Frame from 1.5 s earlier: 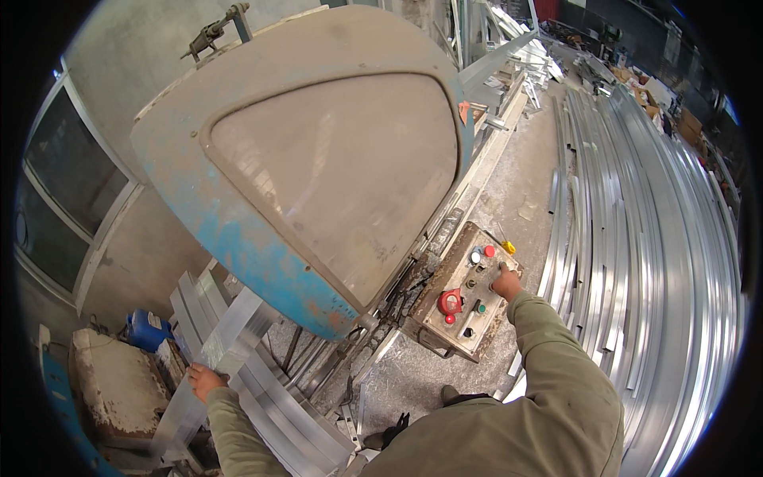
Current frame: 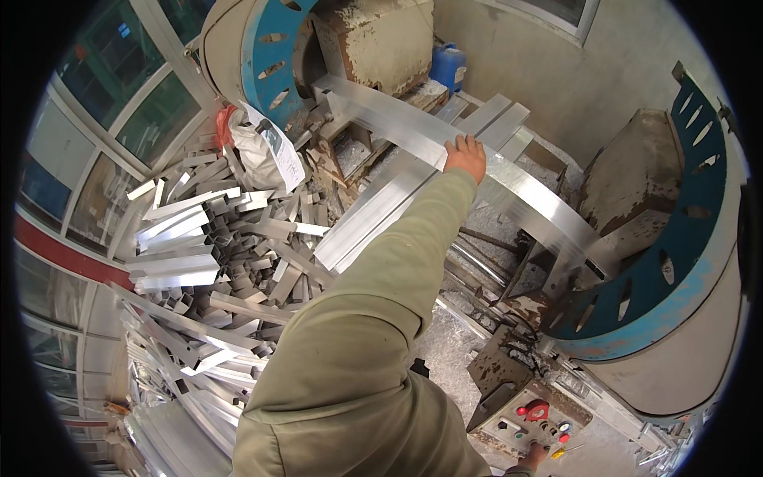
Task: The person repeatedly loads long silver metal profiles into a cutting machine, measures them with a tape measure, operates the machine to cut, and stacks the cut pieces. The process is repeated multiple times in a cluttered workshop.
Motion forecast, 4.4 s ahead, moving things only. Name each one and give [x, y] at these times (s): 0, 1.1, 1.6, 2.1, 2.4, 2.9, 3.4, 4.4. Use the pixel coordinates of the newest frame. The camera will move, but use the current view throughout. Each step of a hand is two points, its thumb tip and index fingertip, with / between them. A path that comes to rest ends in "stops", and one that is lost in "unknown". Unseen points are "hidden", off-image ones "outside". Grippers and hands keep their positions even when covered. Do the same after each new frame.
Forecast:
short silver metal profile: [471, 153] [463, 146] [483, 170] [492, 173] [482, 169] [492, 175] [480, 165] [442, 147]
red tape measure: [536, 410] [536, 410] [536, 410] [536, 410] [537, 410] [540, 407] [562, 382] [532, 286]
left hand: [473, 158]/[474, 140] [483, 158]/[481, 139] [470, 159]/[473, 141] [462, 172]/[469, 142] [465, 174]/[474, 142] [464, 179]/[475, 142] [477, 166]/[481, 145] [325, 95]/[313, 88]
right hand: [539, 437]/[547, 432] [508, 424]/[499, 429] [499, 428]/[503, 431] [504, 433]/[504, 438] [534, 415]/[548, 423] [531, 403]/[550, 409] [581, 389]/[582, 373] [559, 291]/[550, 288]

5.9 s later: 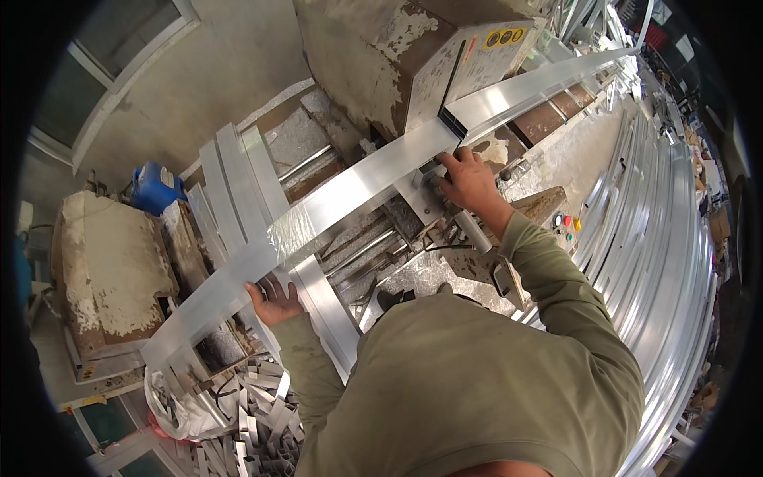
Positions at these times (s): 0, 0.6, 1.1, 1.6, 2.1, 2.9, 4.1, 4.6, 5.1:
short silver metal profile: [298, 227] [289, 231] [289, 243] stops
red tape measure: hidden hidden hidden [396, 274] [459, 217] [336, 239] [484, 167] [476, 172] [475, 176]
small metal offcut: [436, 174] [501, 13] [467, 8] hidden hidden hidden hidden hidden hidden
left hand: [243, 284]/[251, 276] [244, 279]/[253, 275] [234, 295]/[241, 291] [366, 290]/[369, 277] [217, 333]/[222, 325] [171, 341]/[174, 339] [276, 354]/[277, 348] [305, 369]/[305, 371] [316, 383]/[314, 385]
right hand: [442, 181]/[444, 163] [506, 35]/[513, 27] [485, 38]/[506, 24] [396, 285]/[370, 245] [432, 237]/[423, 231] [292, 264]/[305, 269] [457, 148]/[469, 145] [452, 148]/[463, 145] [453, 150]/[463, 146]

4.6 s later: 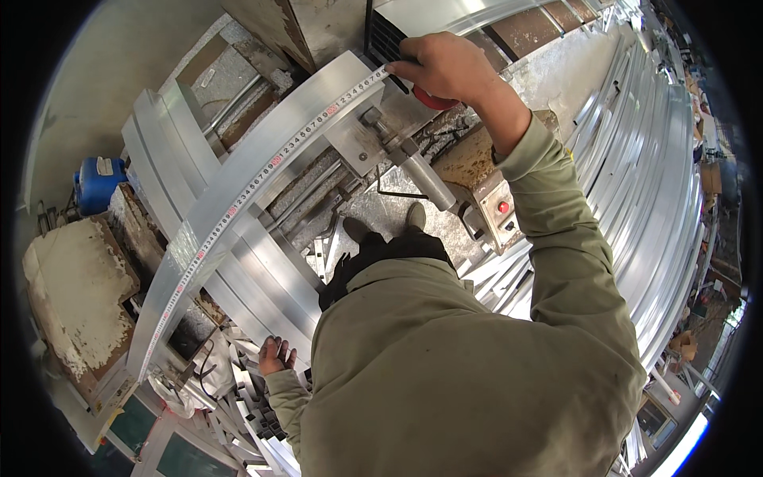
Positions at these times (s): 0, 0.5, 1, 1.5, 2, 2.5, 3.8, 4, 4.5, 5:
red tape measure: [435, 95] [437, 95] [437, 93] [437, 85] [439, 77] [438, 82] [447, 92] [443, 94] [435, 85] [439, 84]
left hand: [268, 338]/[270, 337] [284, 347]/[284, 345] [295, 353]/[290, 350] [311, 360]/[304, 355] [323, 363]/[315, 358] [328, 360]/[321, 355] [347, 343]/[337, 343] [339, 347]/[330, 344] [324, 357]/[317, 353] [326, 357]/[319, 351]
right hand: [391, 68]/[411, 61] [393, 71]/[410, 63] [389, 72]/[409, 62] [392, 72]/[411, 62] [392, 72]/[415, 64] [391, 71]/[414, 63] [429, 61]/[427, 59] [420, 67]/[424, 62] [394, 71]/[417, 64] [393, 72]/[415, 65]

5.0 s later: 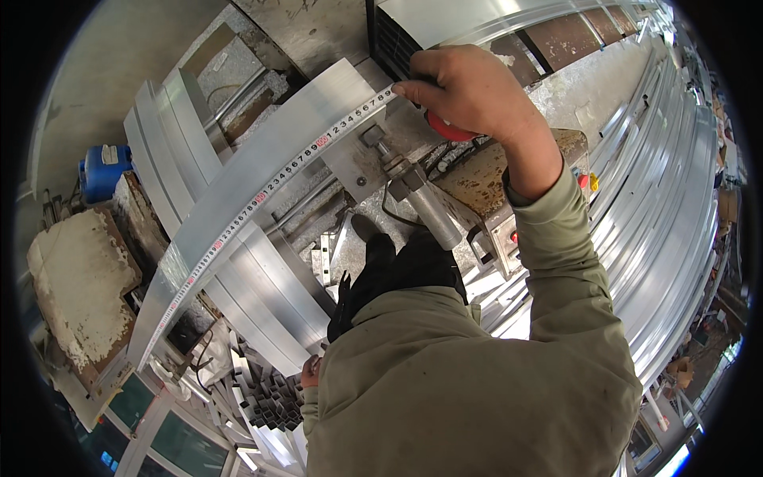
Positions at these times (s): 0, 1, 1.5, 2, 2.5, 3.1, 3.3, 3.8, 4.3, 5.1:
short silver metal profile: [221, 200] [221, 200] [221, 200] [221, 200] [221, 200] [221, 200] [208, 225] [217, 241] [250, 190] [296, 110]
red tape measure: [451, 125] [452, 136] [380, 270] [412, 271] hidden hidden hidden hidden hidden hidden
left hand: [321, 358]/[315, 351] [285, 347]/[277, 336] [173, 384]/[174, 342] [201, 354]/[192, 330] [229, 351]/[222, 331] [193, 315]/[211, 289] [175, 295]/[194, 268] [174, 335]/[183, 296] [240, 308]/[253, 244] [215, 129]/[241, 116]
right hand: [400, 88]/[429, 78] [400, 110]/[420, 97] [326, 290]/[325, 244] [336, 278]/[317, 209] unknown

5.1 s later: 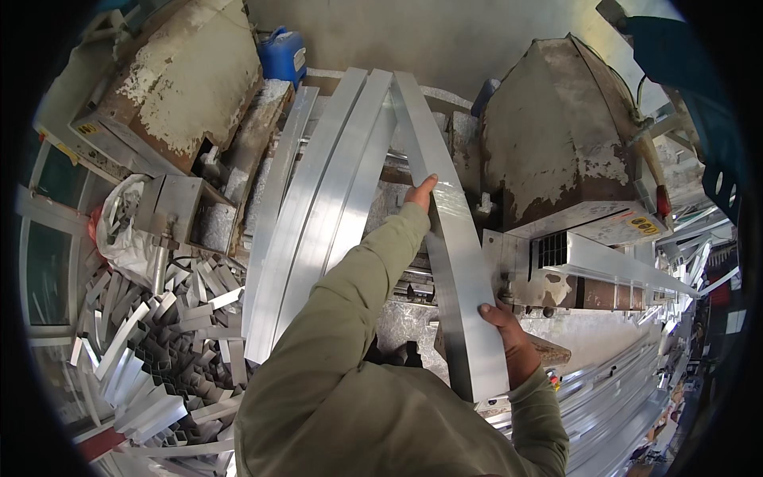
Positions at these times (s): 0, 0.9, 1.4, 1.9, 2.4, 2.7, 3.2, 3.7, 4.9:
short silver metal profile: [451, 215] [342, 231] [342, 215] stops
long silver metal profile: [632, 268] [632, 268] [632, 268] [624, 268] [612, 266] [590, 250] [544, 245] [512, 239] [383, 231]
left hand: [431, 175]/[436, 184] [311, 420]/[315, 414] [326, 389]/[323, 381] [333, 352]/[332, 346] [344, 327]/[345, 321] [367, 317]/[369, 308] [360, 320]/[359, 312] [361, 313]/[361, 304] [228, 214]/[238, 220]
right hand: [483, 307]/[467, 296] [331, 315]/[345, 301] [470, 325]/[467, 299] [595, 254]/[583, 246] [577, 258]/[561, 249] [525, 233]/[500, 230] [383, 222]/[371, 225] [498, 233]/[468, 229] [514, 252]/[487, 244]

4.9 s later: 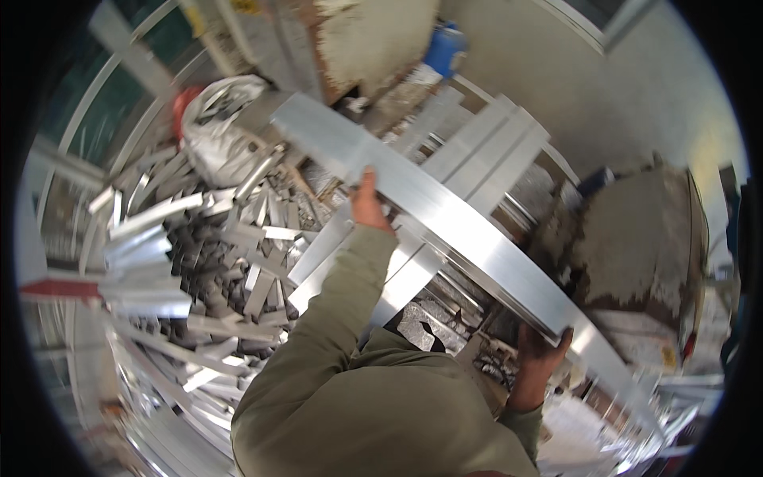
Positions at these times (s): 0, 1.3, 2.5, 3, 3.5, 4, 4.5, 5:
long silver metal profile: [507, 262] [486, 241] [533, 269] [533, 287] [540, 292] [539, 290] [534, 282] [493, 239]
left hand: [370, 169]/[363, 177] [361, 128]/[327, 135] [347, 117]/[315, 125] outside outside outside outside [343, 176]/[335, 177]
right hand: [573, 328]/[555, 311] [548, 281]/[528, 272] [509, 269]/[532, 234] [503, 265]/[529, 230] [501, 266]/[529, 229] [503, 263]/[529, 224] [502, 264]/[529, 226] [511, 272]/[536, 233]

